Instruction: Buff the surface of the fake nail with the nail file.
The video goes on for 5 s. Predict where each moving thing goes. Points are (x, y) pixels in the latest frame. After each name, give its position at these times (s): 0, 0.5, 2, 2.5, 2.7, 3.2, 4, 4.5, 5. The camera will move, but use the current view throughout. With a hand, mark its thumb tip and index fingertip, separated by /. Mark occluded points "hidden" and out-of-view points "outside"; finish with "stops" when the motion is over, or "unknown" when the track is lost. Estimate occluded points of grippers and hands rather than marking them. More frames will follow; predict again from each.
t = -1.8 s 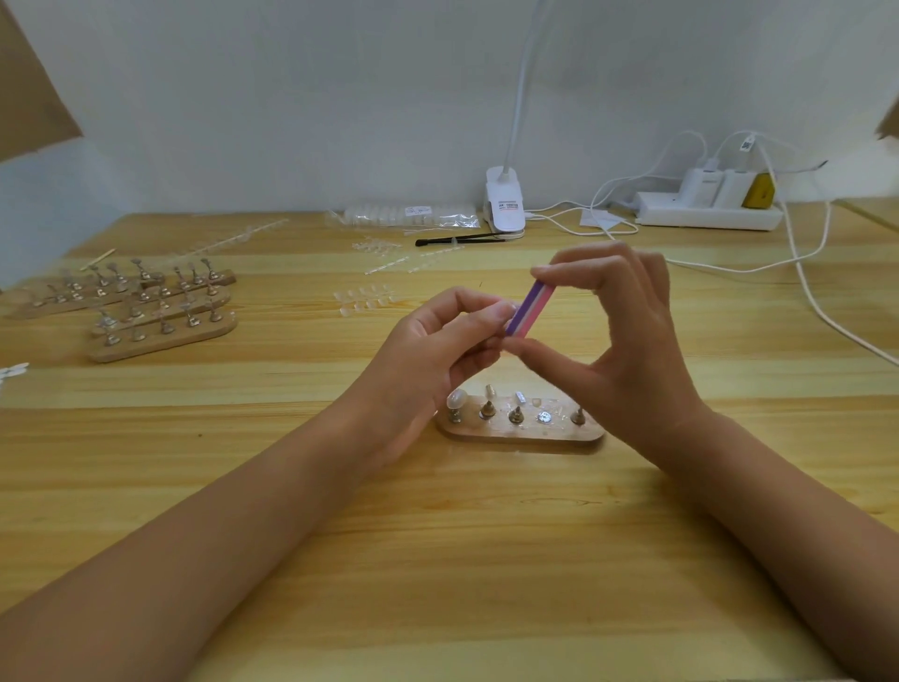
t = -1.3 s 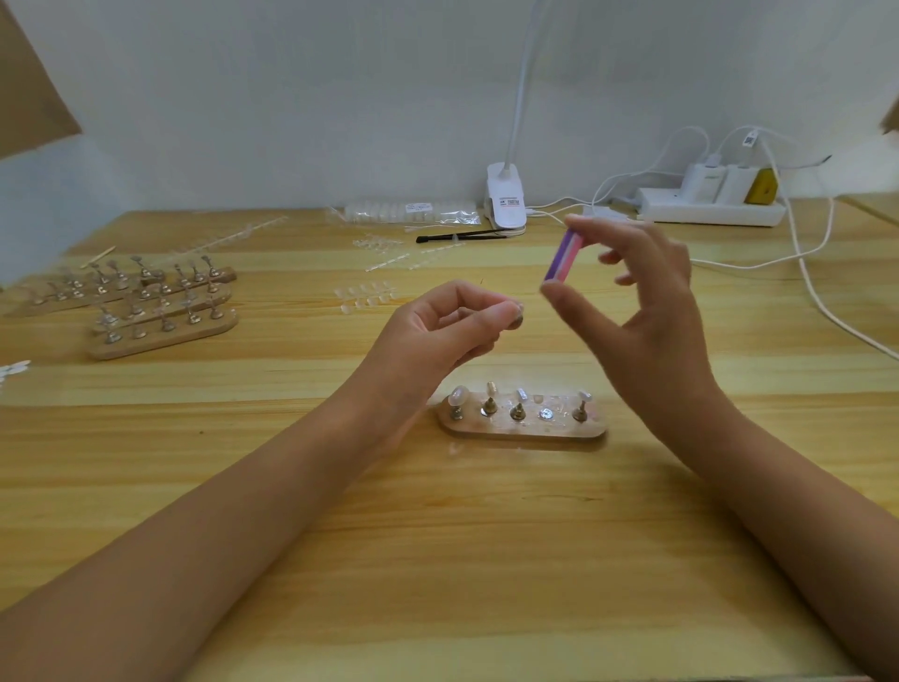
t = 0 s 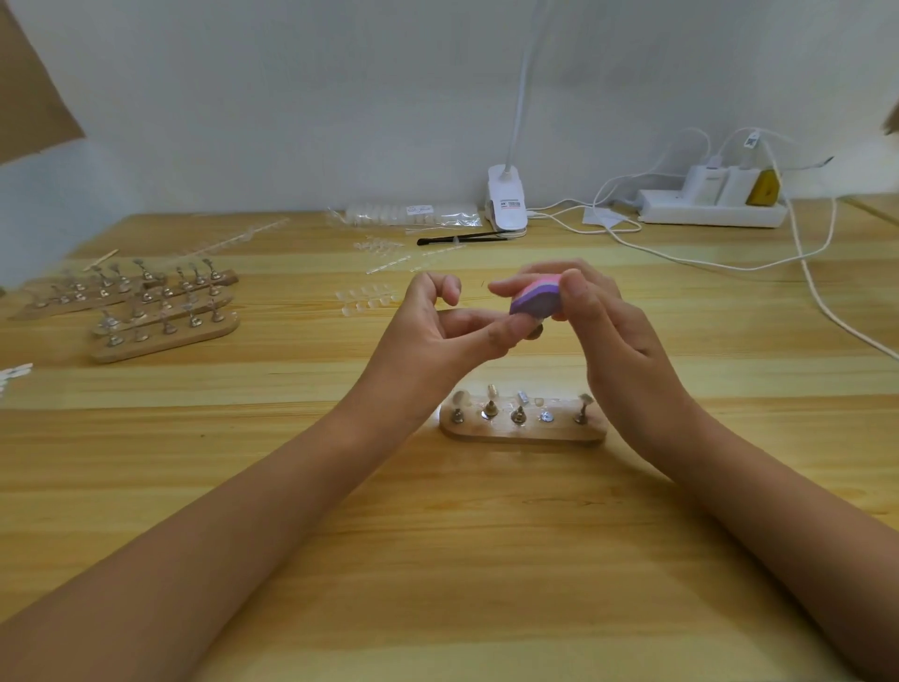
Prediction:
purple and pink nail buffer: (537, 298) (520, 297) (592, 248) (595, 244) (593, 247) (611, 244) (540, 269) (536, 268) (526, 290)
metal holder with fake nail: (534, 329) (530, 325) (550, 410) stops
metal holder with fake nail: (582, 411) (582, 411) (582, 411) (582, 411) (582, 411) (597, 418) (495, 286) (506, 289) (507, 299)
left hand: (523, 315)/(458, 293) (516, 309)/(456, 290) (564, 387)/(558, 379) (576, 415)/(558, 381) (597, 423)/(578, 373) (602, 393)/(582, 396) (490, 283)/(501, 276) (499, 294)/(518, 285) (504, 302)/(517, 306)
right hand: (569, 272)/(499, 289) (547, 285)/(492, 296) (618, 231)/(584, 229) (623, 226)/(587, 232) (618, 226)/(583, 236) (636, 224)/(611, 222) (547, 288)/(543, 231) (551, 290)/(525, 240) (520, 329)/(535, 254)

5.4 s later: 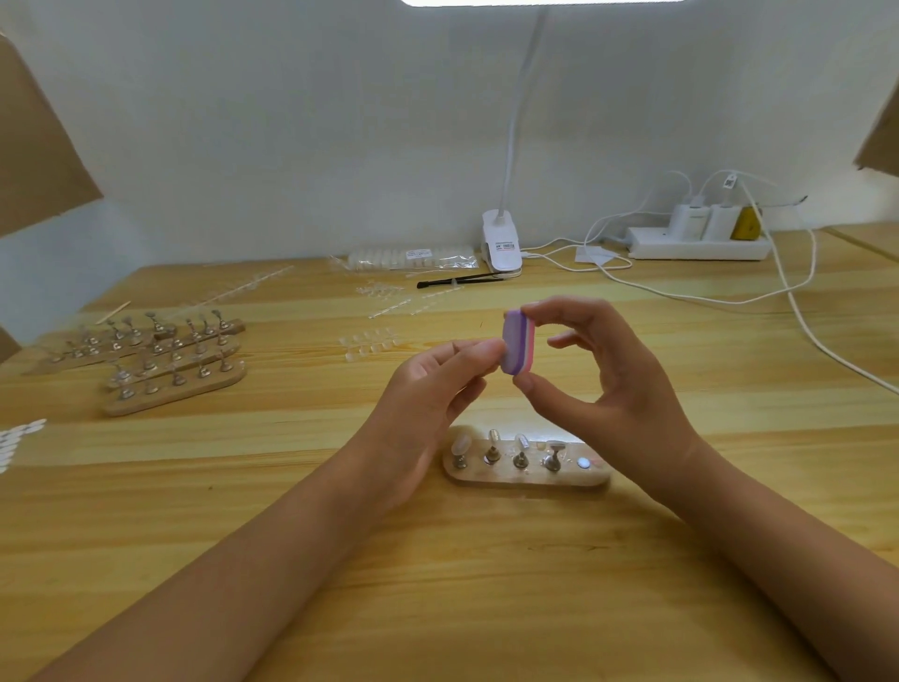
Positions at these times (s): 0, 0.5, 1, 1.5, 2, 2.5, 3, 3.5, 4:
purple and pink nail buffer: (517, 342) (525, 333) (530, 335) (527, 342) (514, 362) (524, 346) (523, 343) (528, 340) (525, 353)
left hand: (498, 349)/(517, 356) (502, 349)/(520, 350) (502, 347)/(516, 345) (502, 347)/(511, 344) (498, 353)/(506, 342) (496, 352)/(499, 345) (505, 350)/(504, 340) (503, 352)/(514, 347) (505, 355)/(515, 347)
right hand: (517, 375)/(527, 305) (518, 371)/(523, 300) (511, 372)/(533, 307) (509, 379)/(532, 313) (523, 358)/(520, 325) (530, 357)/(528, 315) (533, 346)/(520, 305) (549, 336)/(523, 302) (547, 343)/(515, 317)

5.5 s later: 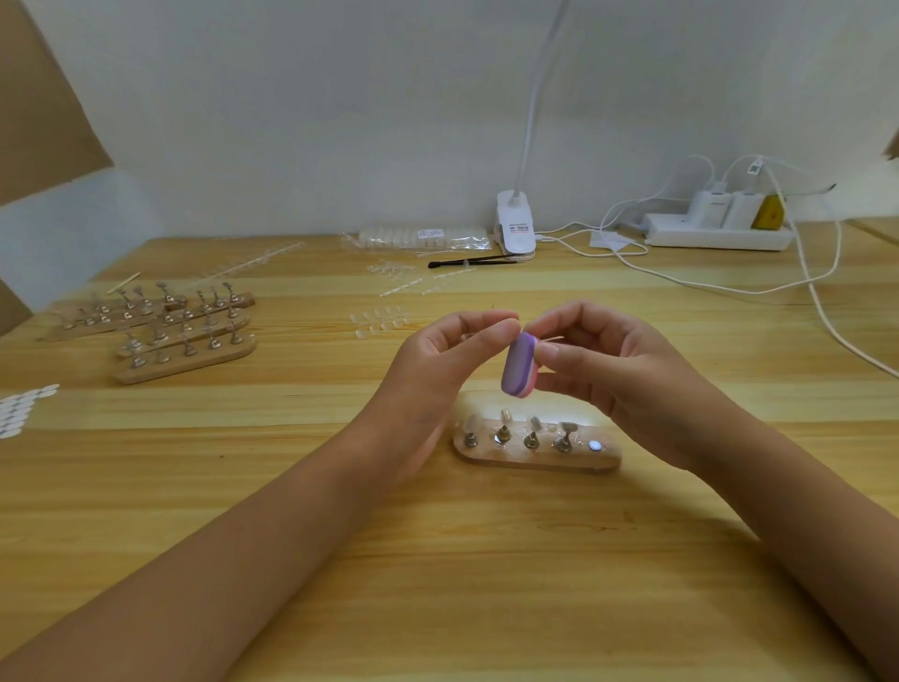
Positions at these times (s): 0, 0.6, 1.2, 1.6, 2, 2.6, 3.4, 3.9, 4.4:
purple and pink nail buffer: (520, 364) (546, 307) (530, 325) (534, 327) (524, 360) (533, 346) (546, 341) (540, 352) (532, 359)
right hand: (542, 353)/(524, 338) (563, 332)/(551, 296) (535, 352)/(522, 288) (532, 355)/(524, 301) (520, 384)/(523, 334) (520, 373)/(536, 328) (517, 363)/(543, 331) (516, 373)/(541, 336) (512, 375)/(541, 335)

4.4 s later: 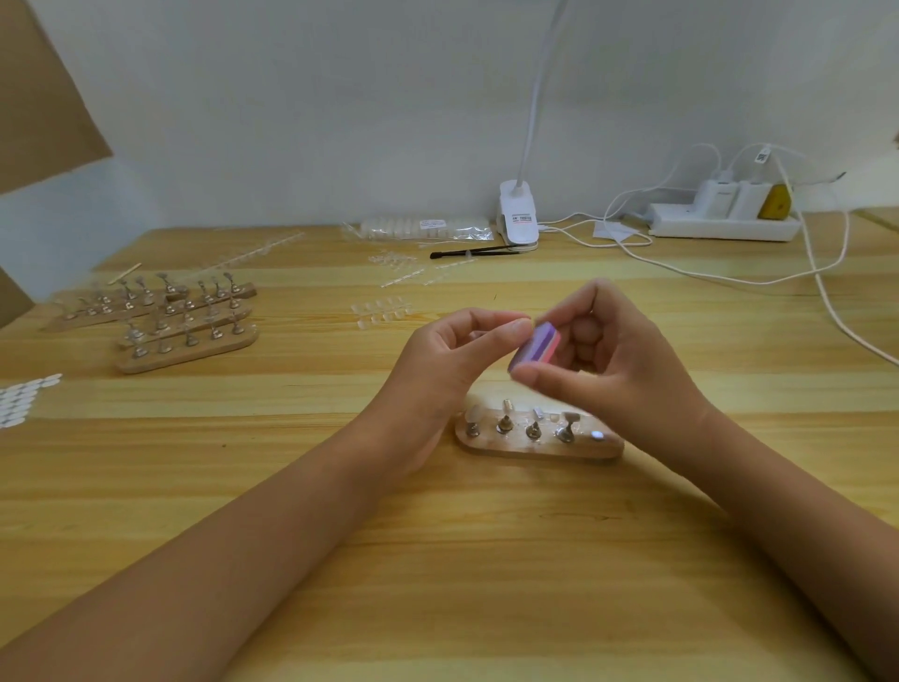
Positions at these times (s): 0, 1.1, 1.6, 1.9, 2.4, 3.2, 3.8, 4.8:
purple and pink nail buffer: (535, 349) (527, 342) (536, 331) (536, 331) (538, 340) (537, 344) (529, 356) (547, 322)
left hand: (529, 325)/(533, 323) (527, 323)/(533, 328) (512, 319)/(529, 310) (512, 313)/(525, 322) (525, 320)/(532, 333) stops
right hand: (515, 365)/(545, 324) (521, 357)/(539, 323) (534, 340)/(537, 299) (536, 340)/(537, 301) (532, 347)/(546, 315) (543, 344)/(540, 323) (529, 355)/(538, 336) (547, 324)/(560, 306)

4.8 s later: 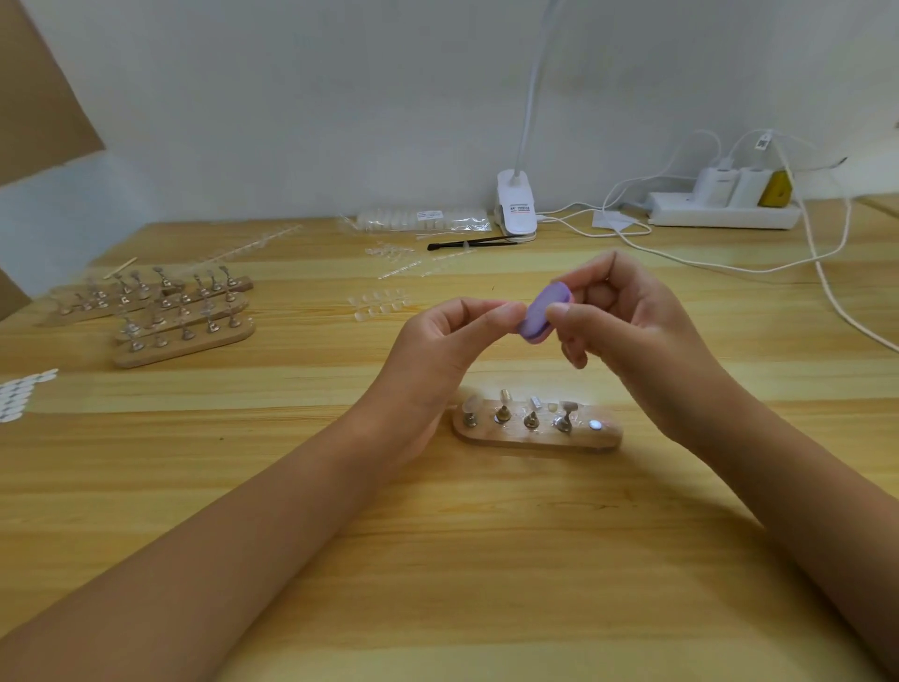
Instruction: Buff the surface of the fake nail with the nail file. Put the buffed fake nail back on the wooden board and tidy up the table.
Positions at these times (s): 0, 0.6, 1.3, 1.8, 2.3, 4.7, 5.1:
purple and pink nail buffer: (544, 311) (543, 317) (589, 276) (582, 336) stops
metal holder with fake nail: hidden hidden hidden (509, 313) (586, 295) hidden hidden
oval wooden nail stand board: (537, 427) (537, 427) (537, 427) (537, 427) (537, 427) outside outside
left hand: (517, 308)/(521, 314) (521, 312)/(522, 316) (519, 309)/(523, 321) (498, 285)/(527, 318) (505, 281)/(490, 258) unknown
right hand: (545, 313)/(558, 294) (544, 311)/(559, 296) (589, 284)/(615, 269) (558, 310)/(553, 287) (575, 319)/(586, 313) outside outside

